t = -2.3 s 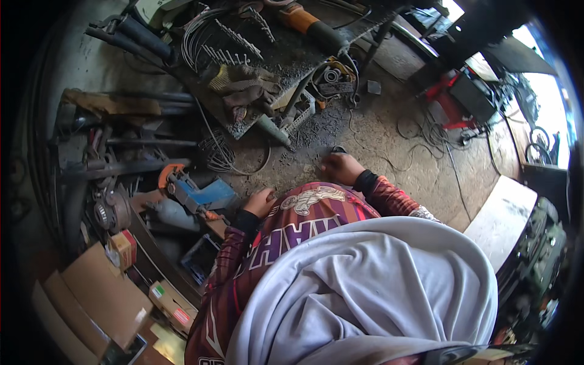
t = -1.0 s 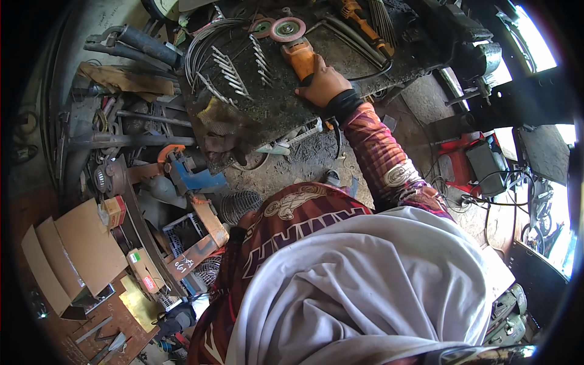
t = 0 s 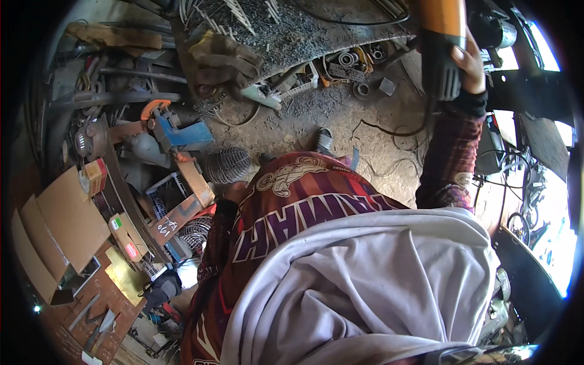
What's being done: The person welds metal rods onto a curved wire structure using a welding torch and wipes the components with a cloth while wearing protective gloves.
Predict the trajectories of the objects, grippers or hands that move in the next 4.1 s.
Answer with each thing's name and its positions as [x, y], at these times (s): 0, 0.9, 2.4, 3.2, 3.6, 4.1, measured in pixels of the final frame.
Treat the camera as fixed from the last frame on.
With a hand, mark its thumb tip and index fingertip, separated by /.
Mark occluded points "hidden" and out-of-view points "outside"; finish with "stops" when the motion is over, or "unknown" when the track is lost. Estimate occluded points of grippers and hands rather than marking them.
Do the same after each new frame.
orange and black angle grinder: [443, 23] [449, 130] [518, 199] [525, 184] [494, 185] [496, 151]
left hand: [250, 186]/[247, 185] [239, 164]/[239, 164] [330, 109]/[329, 109] [376, 127]/[371, 126] [385, 158]/[376, 153] [382, 159]/[374, 156]
right hand: [458, 53]/[433, 15] [439, 152]/[458, 124] [512, 200]/[514, 205] [521, 187]/[525, 183] [492, 198]/[495, 184] [496, 172]/[498, 143]

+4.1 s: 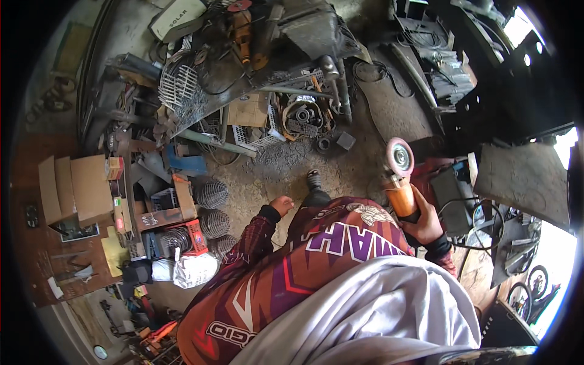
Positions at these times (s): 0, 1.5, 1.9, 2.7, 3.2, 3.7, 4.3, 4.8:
orange and black angle grinder: [401, 196] [281, 16] [277, 16] [272, 17] [273, 17] [275, 13] [282, 13] [283, 14]
long yellow Ingco angle grinder with red disc: [243, 38] [243, 38] [243, 38] [243, 38] [243, 38] [246, 29] [248, 28] [205, 41]
left hand: [294, 203]/[291, 201] [247, 189]/[250, 189] [244, 196]/[247, 197] [244, 200]/[246, 200] [236, 170]/[240, 171] [259, 38]/[249, 34] [263, 34]/[246, 35] [204, 40]/[213, 39]
right hand: [400, 225]/[410, 185] [276, 32]/[294, 22] [273, 31]/[291, 21] [270, 32]/[291, 17] [270, 31]/[292, 20] [270, 24]/[291, 19] [274, 27]/[298, 23] [273, 28]/[298, 21]

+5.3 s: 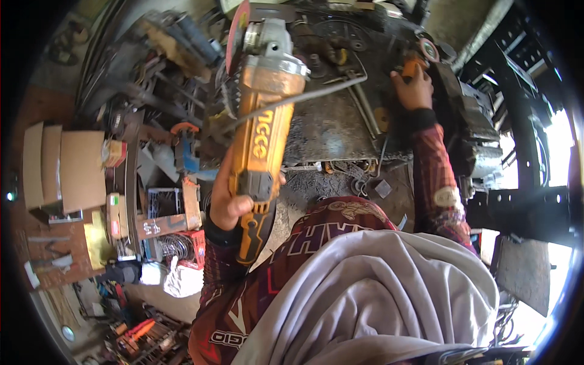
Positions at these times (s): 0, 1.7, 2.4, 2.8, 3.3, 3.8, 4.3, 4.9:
long yellow Ingco angle grinder with red disc: [262, 137] [193, 226] [164, 216] [164, 216] [137, 176] [161, 195] [144, 207] [146, 200]
left hand: [250, 197]/[255, 133] [198, 256]/[218, 211] [170, 249]/[184, 204] [164, 252]/[180, 206] [138, 213]/[155, 170] [166, 221]/[193, 171] [155, 242]/[163, 201] [154, 235]/[161, 203]

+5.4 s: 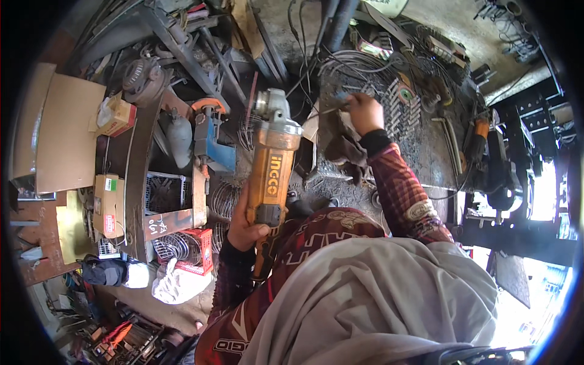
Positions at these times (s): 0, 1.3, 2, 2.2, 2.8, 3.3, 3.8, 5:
long yellow Ingco angle grinder with red disc: [272, 173] [294, 141] [408, 181] [411, 186] [417, 188] [419, 176] [396, 149] [438, 168]
dirty knit work gloves: [339, 137] [339, 137] [339, 137] [339, 137] [339, 137] [339, 137] [339, 137] [361, 145]
left hand: [268, 228]/[255, 173] [256, 164]/[286, 122] [382, 208]/[406, 164] [380, 210]/[384, 176] [385, 202]/[382, 205] [376, 220]/[382, 202] [348, 193]/[349, 176] [333, 146]/[345, 130]
right hand: [350, 96]/[352, 97] [286, 154]/[295, 131] [412, 174]/[410, 173] [419, 180]/[418, 179] [432, 179]/[429, 176] [435, 164]/[432, 162] [414, 138]/[410, 133] [443, 154]/[443, 151]

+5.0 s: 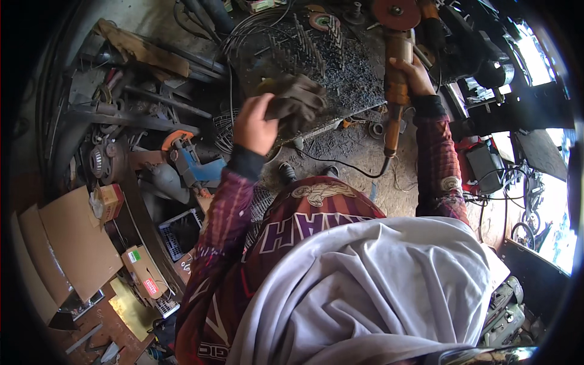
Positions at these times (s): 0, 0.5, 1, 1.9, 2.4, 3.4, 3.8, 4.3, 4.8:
long yellow Ingco angle grinder with red disc: [398, 73] [399, 73] [398, 67] [410, 64] [410, 64] [410, 64] [410, 64] [410, 64] hidden
dirty knit work gloves: [294, 100] [241, 137] [260, 141] [349, 85] [389, 71] [381, 73] [381, 73] [381, 73] hidden
left hand: [270, 118]/[269, 96] [223, 155]/[216, 137] [236, 158]/[236, 136] [324, 110]/[344, 90] [302, 115]/[293, 84] [208, 135]/[204, 127] [208, 121]/[205, 117] [220, 115]/[221, 114] [218, 104]/[219, 106]
right hand: [391, 57]/[392, 53] [392, 65]/[390, 59] [397, 63]/[395, 55] [371, 103]/[376, 62] [381, 86]/[392, 65] [248, 121]/[244, 99] [242, 105]/[245, 92] [247, 106]/[252, 96] [264, 112]/[269, 108]

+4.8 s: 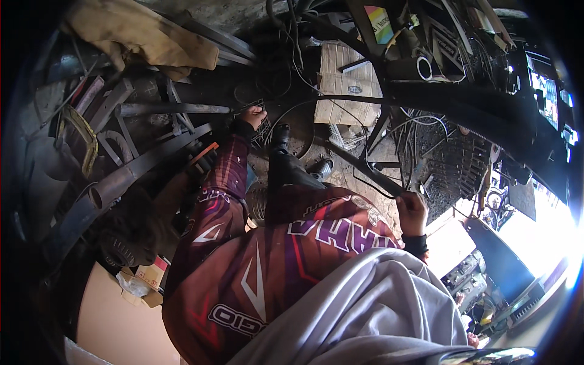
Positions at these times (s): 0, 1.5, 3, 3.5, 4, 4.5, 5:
pale plug with yellow-taped cord: [408, 26] [408, 26] [408, 26] [408, 26] [408, 26] [398, 23] outside
left hand: [266, 112]/[262, 111] [270, 43]/[271, 30] [247, 53]/[248, 39] [250, 75]/[256, 63] [298, 63]/[302, 51] [388, 32]/[381, 24] outside
right hand: [398, 199]/[402, 195] [397, 194]/[403, 201] [404, 197]/[408, 199] [390, 186]/[400, 185] [398, 180]/[402, 179] [400, 180]/[405, 176] [393, 172]/[395, 167]

